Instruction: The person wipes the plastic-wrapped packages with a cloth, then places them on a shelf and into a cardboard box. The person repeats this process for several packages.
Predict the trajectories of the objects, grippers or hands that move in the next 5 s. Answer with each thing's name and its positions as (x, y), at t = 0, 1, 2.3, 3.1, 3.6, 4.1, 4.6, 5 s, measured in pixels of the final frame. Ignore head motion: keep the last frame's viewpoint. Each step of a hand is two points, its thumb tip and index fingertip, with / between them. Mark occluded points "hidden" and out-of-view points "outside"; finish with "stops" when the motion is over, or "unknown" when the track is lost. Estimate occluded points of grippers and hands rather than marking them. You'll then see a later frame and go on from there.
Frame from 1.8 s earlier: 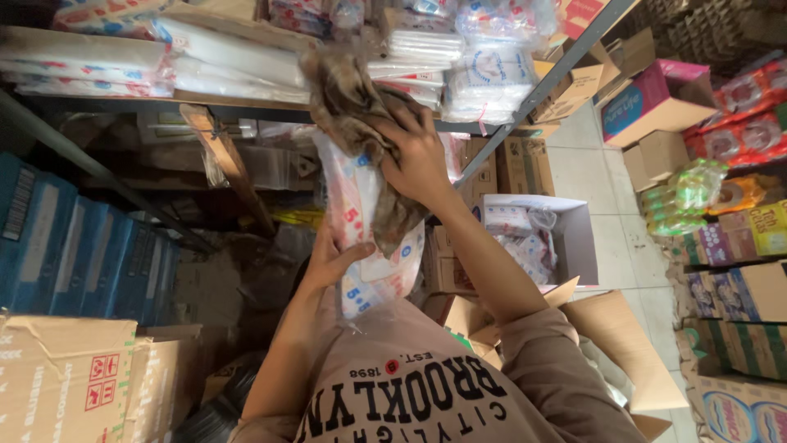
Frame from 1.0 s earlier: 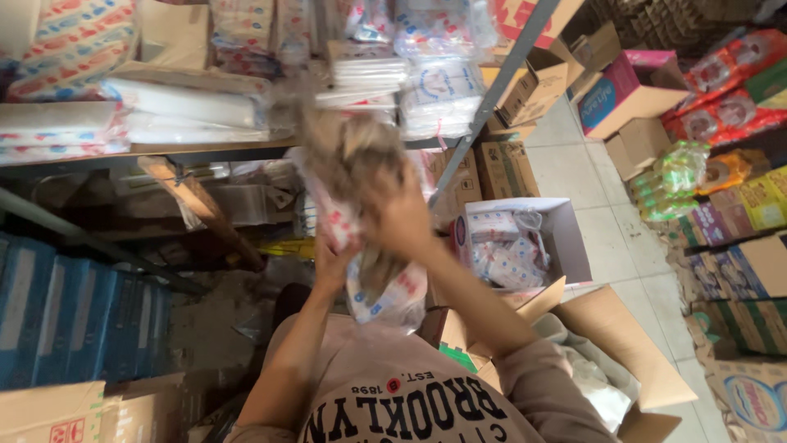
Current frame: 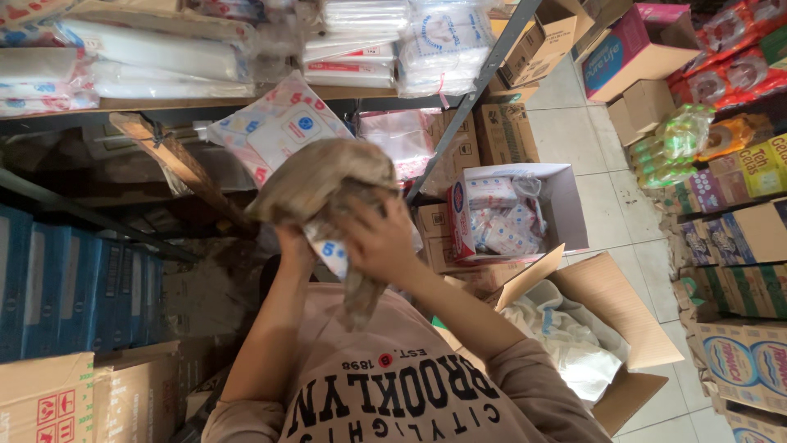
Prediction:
brown wiping cloth: (332, 197) (377, 145) (439, 226) (428, 200) (421, 183) (340, 216) (325, 196) (309, 234)
plastic-wrapped package with red and blue print: (307, 166) (342, 203) (358, 200) (391, 213) (383, 199) (348, 206) (343, 218) (336, 225)
left hand: (290, 201)/(287, 176) (341, 216)/(324, 169) (335, 224)/(311, 176) (377, 203)/(356, 171) (368, 201)/(350, 160) (287, 189)/(352, 163) (301, 192)/(369, 174) (310, 190)/(374, 177)
right hand: (346, 233)/(331, 212) (401, 174)/(387, 153) (403, 190)/(395, 176) (382, 250)/(368, 246) (390, 212)/(384, 202) (342, 259)/(329, 232) (319, 242)/(302, 218) (314, 269)/(298, 247)

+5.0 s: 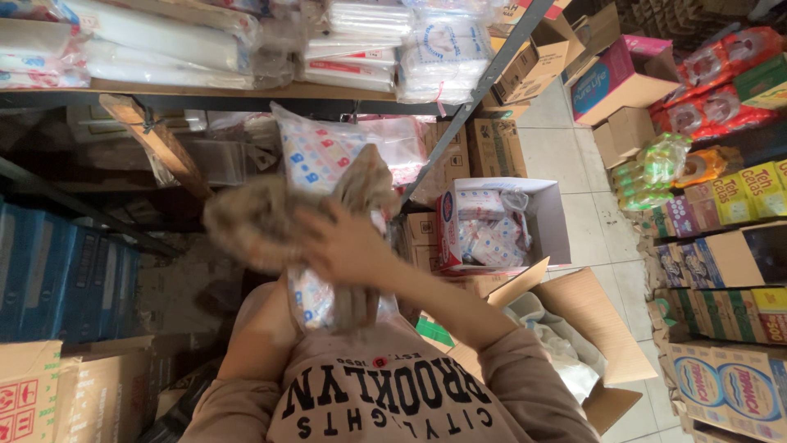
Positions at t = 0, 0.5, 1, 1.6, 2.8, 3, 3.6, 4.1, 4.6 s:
brown wiping cloth: (307, 224) (301, 169) (346, 264) (397, 269) (396, 251) (401, 255) (405, 280) (405, 255) (359, 167)
plastic-wrapped package with red and blue print: (334, 215) (328, 249) (300, 212) (316, 243) (305, 240) (312, 241) (333, 228) (334, 200) (275, 106)
left hand: (311, 180)/(373, 172) (310, 202)/(364, 200) (323, 198)/(355, 204) (304, 202)/(348, 196) (333, 236)/(365, 240) (329, 249)/(366, 254) (282, 276)/(291, 263) (283, 274)/(265, 246) (222, 193)/(221, 170)
right hand: (311, 259)/(296, 236) (297, 196)/(293, 182) (346, 299)/(340, 271) (419, 242)/(379, 240) (382, 224)/(361, 223) (389, 220)/(358, 223) (409, 221)/(383, 210) (396, 206)/(390, 190) (346, 111)/(334, 99)

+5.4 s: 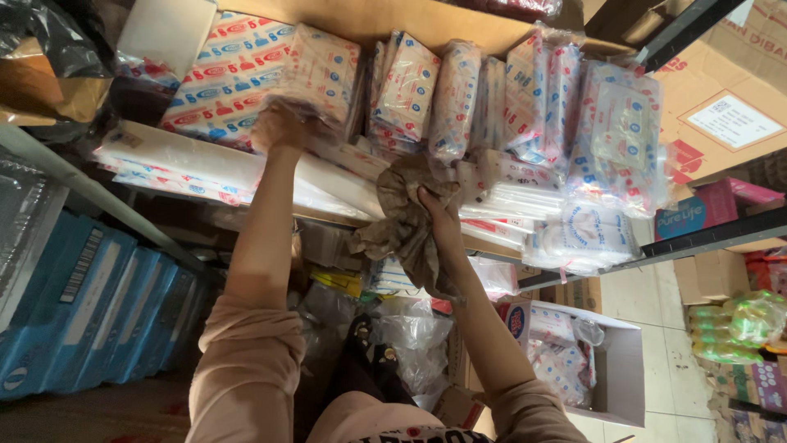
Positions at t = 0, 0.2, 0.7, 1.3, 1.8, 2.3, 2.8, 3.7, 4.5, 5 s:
brown wiping cloth: (408, 221) (408, 219) (369, 243) (366, 240) (365, 240) (355, 235) (347, 230) (370, 244) (507, 205) (539, 218)
plastic-wrapped package with red and blue print: (316, 80) (315, 77) (314, 77) (327, 47) (340, 37) (313, 32) (286, 58) (281, 76) (315, 80) (315, 80)
plastic-wrapped package with red and blue print: (619, 127) (619, 127) (619, 127) (619, 127) (619, 127) (619, 127) (619, 127) (619, 127) (619, 127) (504, 42)
left hand: (319, 121)/(278, 109) (319, 125)/(268, 103) (307, 125)/(245, 85) (280, 28)/(277, 24) (323, 101)/(286, 63) (325, 117)/(275, 61) (314, 126)/(254, 86) (311, 144)/(251, 97) (500, 140)/(498, 125) (502, 90)/(471, 100)
right hand: (425, 191)/(417, 180) (409, 204)/(414, 187) (360, 240)/(367, 206) (361, 237)/(366, 206) (357, 236)/(364, 205) (347, 233)/(354, 203) (345, 222)/(355, 198) (367, 232)/(374, 206) (524, 186)/(535, 171) (554, 196)/(560, 187)

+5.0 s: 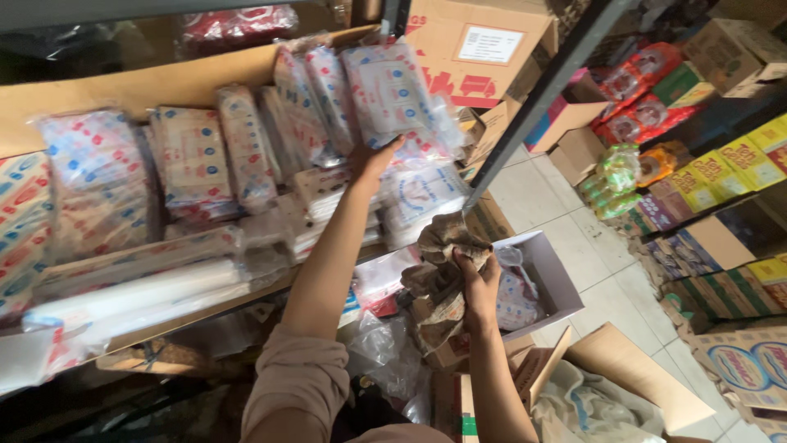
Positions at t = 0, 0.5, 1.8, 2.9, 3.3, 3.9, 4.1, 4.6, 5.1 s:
brown wiping cloth: (445, 277) (434, 278) (439, 431) (354, 337) outside (415, 424) (422, 395) (426, 339) (447, 89)
plastic-wrapped package with red and blue print: (389, 96) (365, 101) outside (354, 381) (280, 426) (315, 426) (333, 413) outside (250, 397)
left hand: (402, 136)/(374, 143) (373, 124)/(370, 127) (273, 328)/(344, 287) (319, 365)/(334, 311) (295, 370)/(311, 301) (293, 363)/(311, 305) (322, 339)/(321, 309) (329, 376)/(323, 335) (270, 328)/(262, 304)
right hand: (458, 253)/(463, 242) (457, 261)/(461, 250) (398, 301)/(397, 285) (353, 233)/(343, 207) (322, 392)/(301, 364) (415, 318)/(397, 297) (414, 304)/(397, 291) (419, 275)/(414, 253) (439, 79)/(475, 38)

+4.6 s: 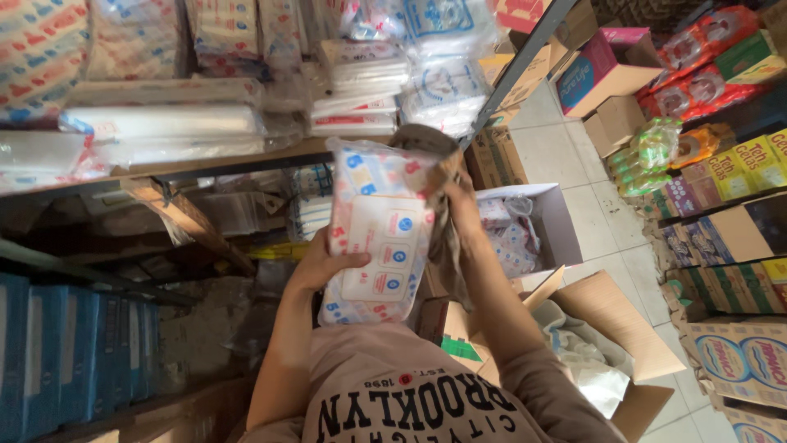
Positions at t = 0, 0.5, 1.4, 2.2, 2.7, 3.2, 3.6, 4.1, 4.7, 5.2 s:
brown wiping cloth: (443, 197) (472, 14) (396, 30) stops
plastic-wrapped package with red and blue print: (378, 234) (325, 213) (324, 215) (340, 236) (380, 241) (393, 249) (415, 283) (395, 273) (397, 279) (391, 301)
left hand: (365, 260)/(359, 234) (317, 224)/(310, 208) (291, 208)/(317, 199) (308, 230)/(334, 214) (349, 239)/(376, 231) (362, 247)/(382, 232) (409, 275)/(422, 266) (402, 289)/(389, 287) (386, 309)/(376, 302) (357, 357)/(342, 330)
right hand: (441, 189)/(437, 174) (467, 14)/outside (395, 212)/(391, 195) (379, 230)/(384, 227) (416, 227)/(402, 213) (431, 217)/(421, 210) (458, 230)/(418, 229) (447, 277)/(403, 262) (427, 351)/(402, 306) (431, 350)/(449, 310)

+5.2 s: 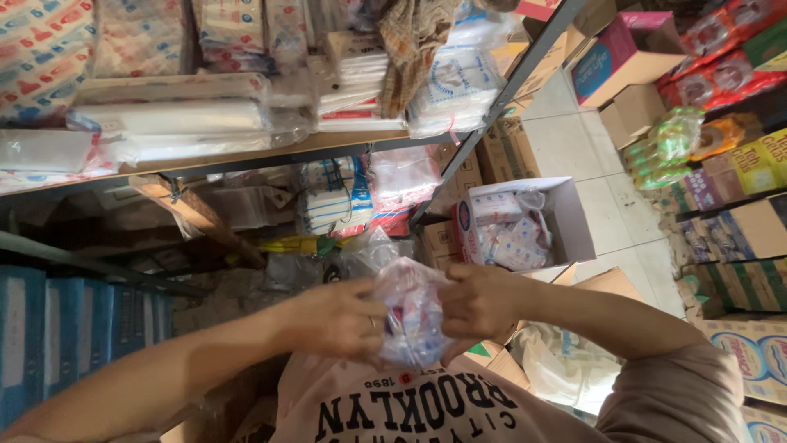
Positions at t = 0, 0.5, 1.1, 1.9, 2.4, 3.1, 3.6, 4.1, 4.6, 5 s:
plastic-wrapped package with red and blue print: (411, 313) (407, 308) (387, 282) (367, 259) (352, 268) (349, 275) (350, 276) (312, 275) (297, 287) (297, 292)
thin printed packet of plastic bags: hidden hidden hidden hidden hidden hidden hidden (388, 151) outside (329, 8)
left hand: (375, 370)/(360, 342) (374, 359)/(367, 334) (339, 289)/(348, 281) (361, 281)/(341, 254) (360, 286)/(336, 256) (353, 296)/(328, 267) (345, 301)/(323, 266) (305, 267)/(292, 260) (288, 283)/(271, 280) (285, 293)/(270, 295)
right hand: (452, 365)/(471, 324) (452, 338)/(457, 324) (404, 328)/(411, 318) (409, 256)/(401, 239) (395, 258)/(383, 237) (383, 289)/(380, 270) (372, 278)/(367, 254) (418, 126)/(416, 99) outside (306, 59)/(299, 39)

